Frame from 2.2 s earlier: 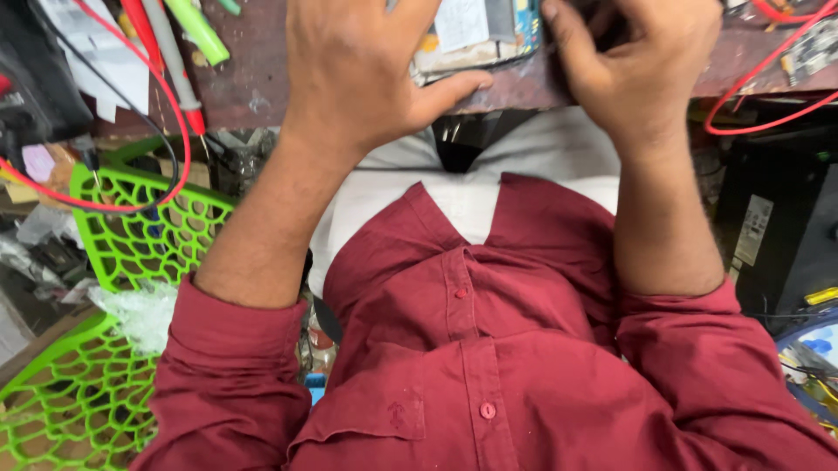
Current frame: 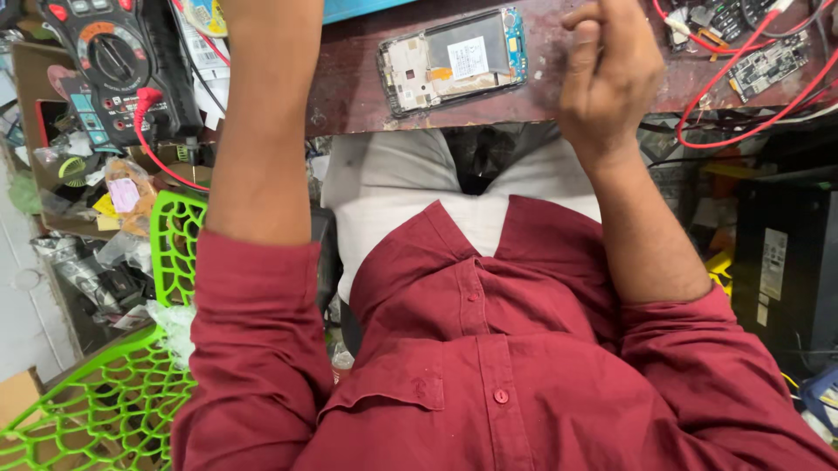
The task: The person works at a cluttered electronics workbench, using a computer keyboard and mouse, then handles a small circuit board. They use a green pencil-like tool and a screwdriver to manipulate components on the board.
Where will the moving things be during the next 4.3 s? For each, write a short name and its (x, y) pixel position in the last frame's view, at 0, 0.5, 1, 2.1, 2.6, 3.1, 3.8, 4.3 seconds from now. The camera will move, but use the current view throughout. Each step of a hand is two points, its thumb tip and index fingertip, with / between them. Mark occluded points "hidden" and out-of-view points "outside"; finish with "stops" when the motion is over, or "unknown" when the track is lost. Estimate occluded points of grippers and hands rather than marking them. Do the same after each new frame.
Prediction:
green-handled pick tool: hidden (515, 98) (634, 99) (566, 143) stops
right hand: (583, 15)/(584, 6) (528, 83)/(515, 72) (596, 54)/(594, 32) (535, 106)/(535, 100) (531, 110)/(528, 105) (526, 109)/(524, 108) (531, 111)/(523, 107) (525, 107)/(526, 106)

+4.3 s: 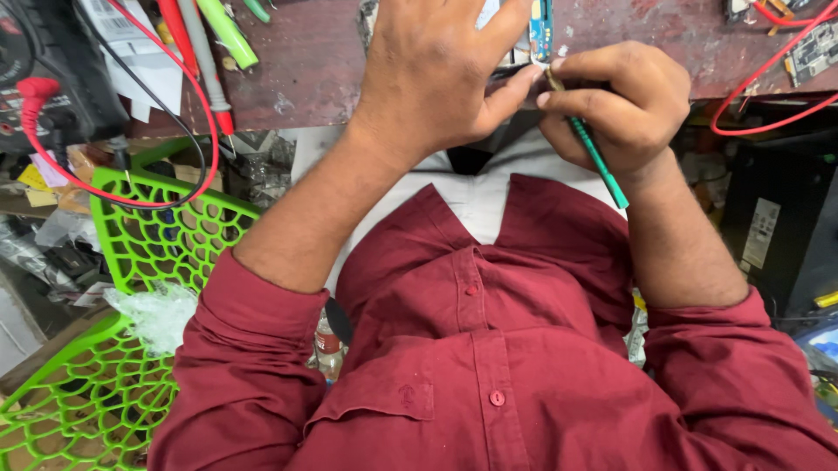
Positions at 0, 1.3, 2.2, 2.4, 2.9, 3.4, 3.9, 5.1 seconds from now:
green-handled pick tool: (588, 143) (651, 97) (652, 92) (618, 128) (530, 160) (550, 146) (510, 159) (589, 139)
left hand: (514, 74)/(516, 7) (518, 83)/(524, 7) (518, 81)/(524, 5) (518, 78)/(524, 9) (511, 84)/(521, 10) (500, 70)/(523, 4) (509, 72)/(527, 2) (502, 50)/outside
right hand: (546, 92)/(550, 96) (571, 72)/(592, 67) (567, 75)/(616, 78) (553, 89)/(587, 105) (516, 121)/(508, 124) (531, 95)/(537, 103) (529, 96)/(516, 118) (540, 78)/(571, 97)

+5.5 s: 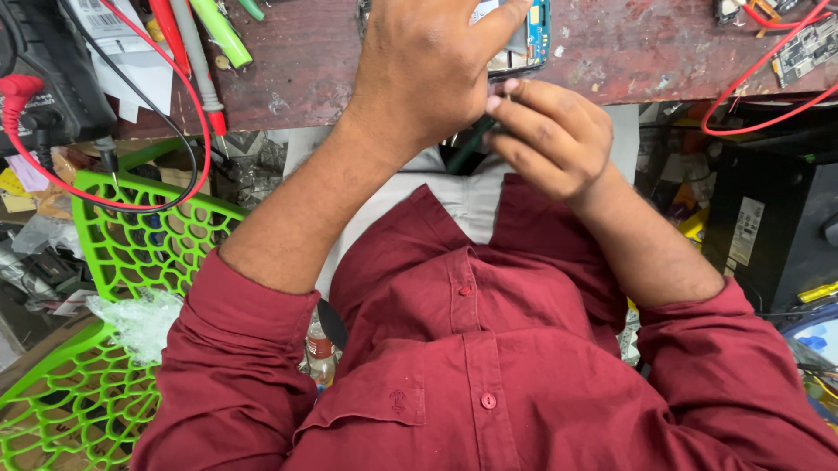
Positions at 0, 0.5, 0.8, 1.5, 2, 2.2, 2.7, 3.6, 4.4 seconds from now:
green-handled pick tool: (477, 135) (513, 128) (722, 29) (679, 45) (679, 40) (679, 40) (670, 47) (729, 9) (651, 77)
left hand: (491, 52)/outside (478, 46)/(522, 4) (520, 82)/(517, 8) (507, 79)/(509, 12) (514, 78)/(509, 16) (514, 78)/(509, 16) (510, 73)/(502, 9) (489, 89)/(495, 44) (504, 119)/(522, 7)
right hand: (485, 128)/(498, 129) (551, 90)/(552, 92) (622, 43)/(660, 29) (595, 55)/(631, 52) (590, 51)/(627, 50) (589, 52)/(625, 48) (590, 57)/(625, 50) (660, 21)/(650, 22) (589, 48)/(600, 51)

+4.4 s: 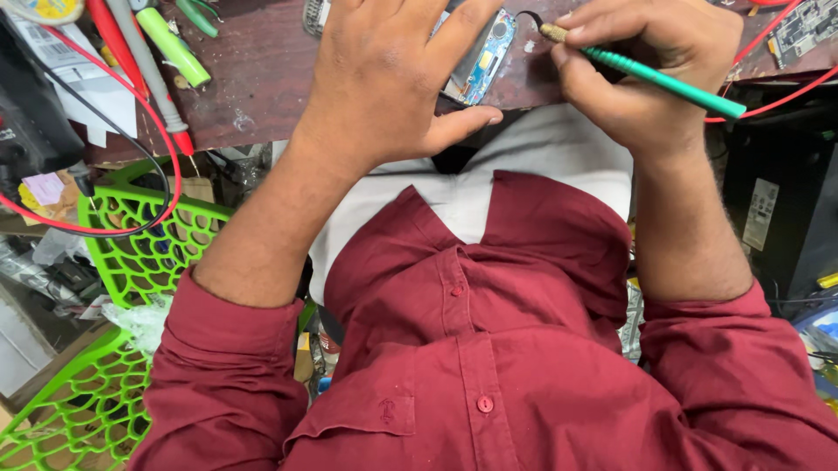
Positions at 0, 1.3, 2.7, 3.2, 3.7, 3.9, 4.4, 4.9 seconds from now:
green-handled pick tool: (634, 68) (643, 84) (622, 89) (637, 83) (640, 86) (623, 115) (561, 132) (466, 81)
right hand: (568, 40)/(578, 43) (558, 62)/(572, 60) (546, 68)/(567, 77) (560, 62)/(581, 68) (564, 71)/(588, 70) (545, 93)/(579, 96) (507, 154)/(559, 34) unknown

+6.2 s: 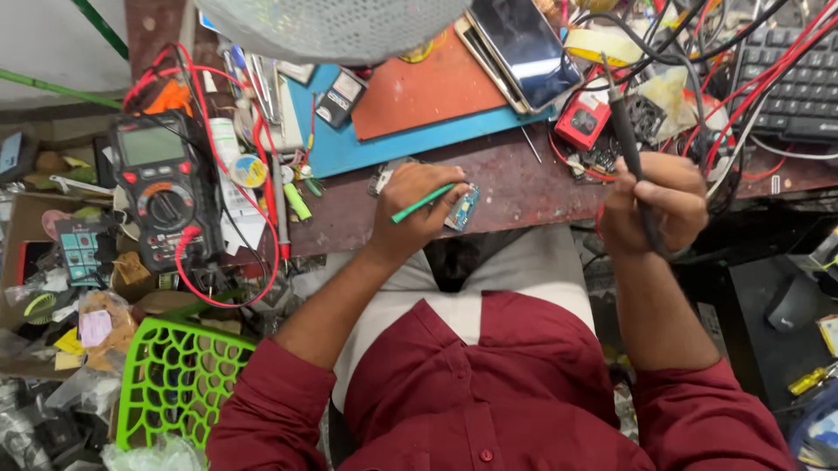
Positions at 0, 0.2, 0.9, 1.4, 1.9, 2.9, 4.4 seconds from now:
dark gray soldering iron: (627, 141) (566, 149) (554, 199) (557, 206) (554, 224) (562, 219) (563, 218)
right hand: (621, 175)/(644, 175) (576, 174)/(586, 169) (527, 193)/(537, 188) (534, 197)/(539, 192) (522, 215)/(534, 211) (530, 210)/(545, 206) (533, 210)/(544, 206)

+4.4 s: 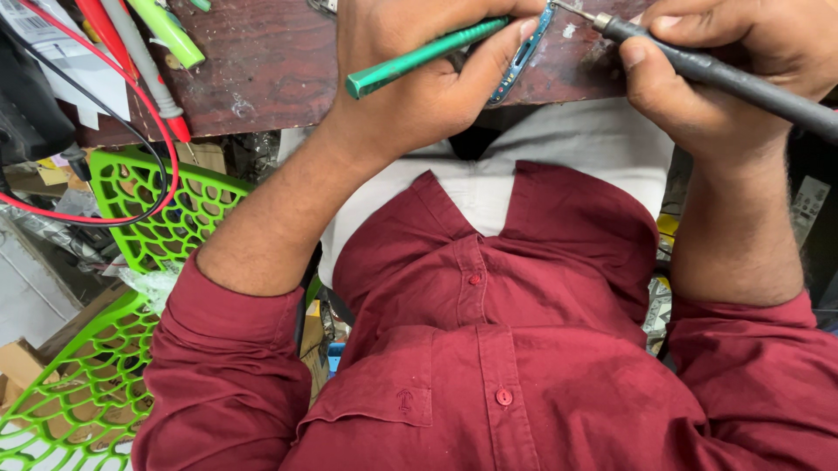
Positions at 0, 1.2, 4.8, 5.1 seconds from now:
opened smartphone with blue circuit board: (439, 25) (441, 29) (411, 10) (430, 17)
green-handled pick tool: (440, 47) (445, 52) (438, 29) (439, 18)
dark gray soldering iron: (707, 71) (715, 52) hidden hidden
left hand: (524, 22)/(527, 7) (529, 28)/(531, 3) (504, 4)/outside outside

